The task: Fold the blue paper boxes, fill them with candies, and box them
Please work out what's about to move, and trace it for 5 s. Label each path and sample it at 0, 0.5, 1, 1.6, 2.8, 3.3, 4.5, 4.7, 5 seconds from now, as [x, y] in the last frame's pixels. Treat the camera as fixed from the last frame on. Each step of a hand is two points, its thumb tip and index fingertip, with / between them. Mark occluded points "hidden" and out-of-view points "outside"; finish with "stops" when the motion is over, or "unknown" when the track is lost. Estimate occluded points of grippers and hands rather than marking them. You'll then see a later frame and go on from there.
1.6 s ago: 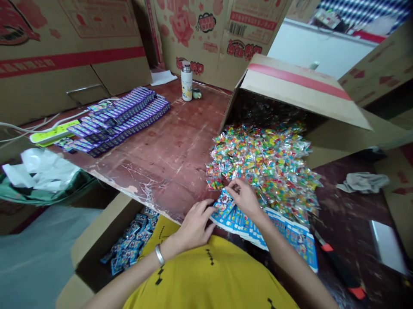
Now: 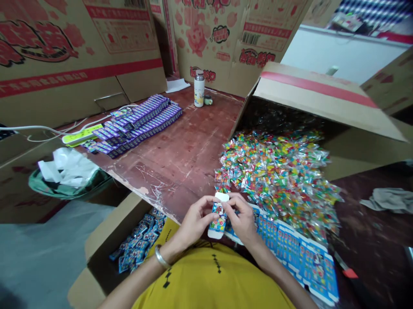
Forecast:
small blue paper box: [218, 216] [216, 214] [209, 220] [196, 198] [206, 201] [208, 211] hidden hidden hidden
small blue paper box: hidden hidden hidden hidden hidden hidden [231, 214] [232, 212] [232, 202]
left hand: [221, 215]/[221, 203] [217, 214]/[214, 199] [211, 212]/[210, 203] [197, 207]/[197, 195] [211, 207]/[208, 191] [212, 213]/[201, 194] [207, 223]/[208, 207] [228, 225]/[226, 207] [236, 219]/[231, 195]
right hand: [225, 204]/[225, 210] [220, 202]/[223, 202] [224, 201]/[220, 204] [225, 170]/[229, 166] [212, 193]/[212, 192] [208, 199]/[211, 196] [233, 207]/[235, 198] [238, 200]/[241, 202] [244, 195]/[239, 195]

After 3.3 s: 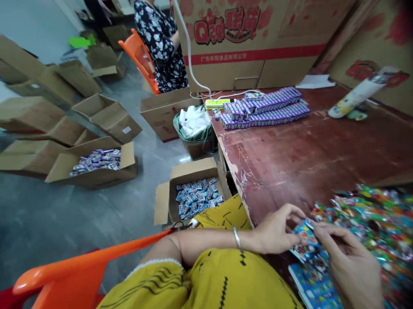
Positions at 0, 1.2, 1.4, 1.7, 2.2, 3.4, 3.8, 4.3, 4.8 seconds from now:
small blue paper box: hidden [316, 264] [322, 265] [339, 260] [322, 254] [309, 248] [305, 252] [287, 221] [278, 207]
clear packet of colorful candies: hidden hidden hidden hidden hidden hidden hidden [330, 230] [327, 219]
left hand: [315, 248]/[307, 217] [292, 248]/[302, 235] [321, 278]/[328, 257] [351, 289]/[354, 255] [342, 268]/[344, 271] [323, 253]/[329, 234] [318, 252]/[331, 239] [293, 214]/[278, 202] [285, 218]/[286, 203]
right hand: [318, 231]/[319, 230] [324, 260]/[335, 256] [352, 267]/[353, 271] [394, 281]/[369, 268] [359, 272]/[362, 277] [338, 244]/[339, 246] [350, 252]/[335, 255] [337, 241]/[331, 234] [316, 222]/[320, 214]

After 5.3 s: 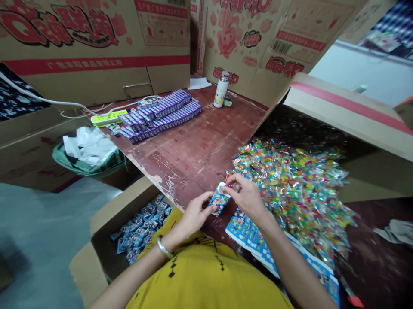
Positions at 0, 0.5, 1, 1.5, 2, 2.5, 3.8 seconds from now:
small blue paper box: [219, 200] [219, 197] [222, 194] [225, 203] [222, 204] [223, 211] hidden
left hand: [218, 208]/[222, 197] [218, 204]/[222, 195] [223, 203]/[219, 181] [225, 209]/[226, 193] [223, 207]/[220, 191] [222, 212]/[226, 196] [244, 219]/[245, 200]
right hand: [224, 186]/[225, 183] [227, 188]/[226, 183] [230, 194]/[230, 183] [230, 196]/[229, 198] [227, 194]/[230, 193] [230, 195]/[228, 203] [246, 209]/[241, 196]

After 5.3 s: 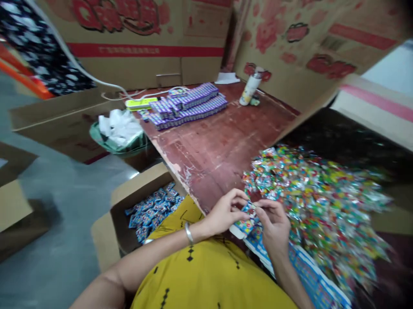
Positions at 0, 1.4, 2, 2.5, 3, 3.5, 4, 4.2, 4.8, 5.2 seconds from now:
small blue paper box: [245, 220] [231, 188] [234, 197] [247, 202] [252, 202] [250, 209] [245, 208] [246, 209] [195, 202] hidden
clear packet of colorful candies: hidden [249, 188] [262, 191] hidden hidden hidden hidden hidden hidden hidden
left hand: [254, 220]/[250, 201] [228, 190]/[221, 178] [230, 202]/[234, 195] [245, 209]/[245, 186] [253, 210]/[254, 186] [253, 208]/[249, 195] [246, 209]/[244, 192] [246, 211]/[247, 190] [200, 203]/[208, 197] [231, 211]/[236, 204]
right hand: [259, 209]/[261, 204] [245, 200]/[245, 188] [272, 192]/[266, 197] [260, 195]/[255, 198] [259, 201]/[257, 192] [258, 198]/[260, 194] [250, 199]/[253, 197] [254, 195]/[254, 200] [269, 219]/[271, 209] [263, 216]/[265, 211]

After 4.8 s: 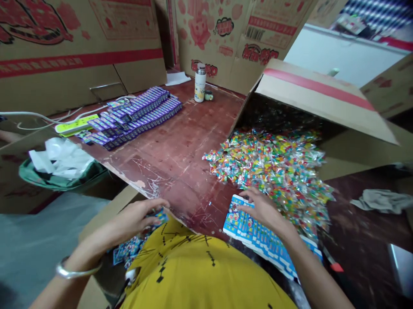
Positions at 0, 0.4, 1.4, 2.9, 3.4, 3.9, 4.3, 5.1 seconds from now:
small blue paper box: [234, 215] [234, 215] [231, 203] [215, 199] [216, 204] [213, 208] [212, 211] [195, 192]
left hand: [164, 217]/[173, 207] [199, 212]/[204, 203] [231, 212]/[231, 192] [217, 195]/[216, 186] [219, 203]/[218, 191] [216, 206]/[214, 189] [215, 206]/[217, 191] [195, 198]/[195, 192]
right hand: [239, 204]/[239, 194] [235, 203]/[237, 198] [239, 191]/[241, 199] [221, 197]/[225, 184] [224, 194]/[224, 194] [218, 193]/[222, 193] [223, 192]/[222, 201] [225, 177]/[229, 177]

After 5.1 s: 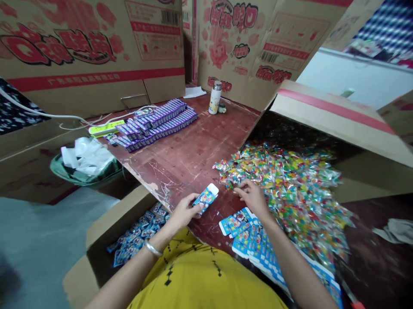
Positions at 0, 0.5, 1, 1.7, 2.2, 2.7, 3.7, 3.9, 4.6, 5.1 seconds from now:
small blue paper box: [206, 199] [221, 203] [226, 206] [224, 210] [221, 216] hidden hidden hidden hidden hidden
small blue paper box: [235, 221] [235, 221] [235, 221] [235, 221] [235, 221] [235, 221] [233, 214] [232, 215] [225, 215] [226, 207]
left hand: [206, 205]/[206, 200] [220, 212]/[223, 203] [227, 212]/[226, 195] [223, 213]/[221, 191] [221, 214]/[222, 202] [188, 214]/[194, 204] [238, 225]/[242, 211] [235, 222]/[239, 211] [227, 224]/[235, 209] [227, 207]/[227, 205]
right hand: [235, 187]/[240, 188] [227, 191]/[228, 195] [232, 200]/[229, 199] [227, 197]/[229, 200] [233, 201]/[226, 203] [242, 220]/[249, 211] [235, 213]/[237, 193] [236, 212]/[238, 190] [231, 221]/[227, 208] [234, 205]/[239, 194]

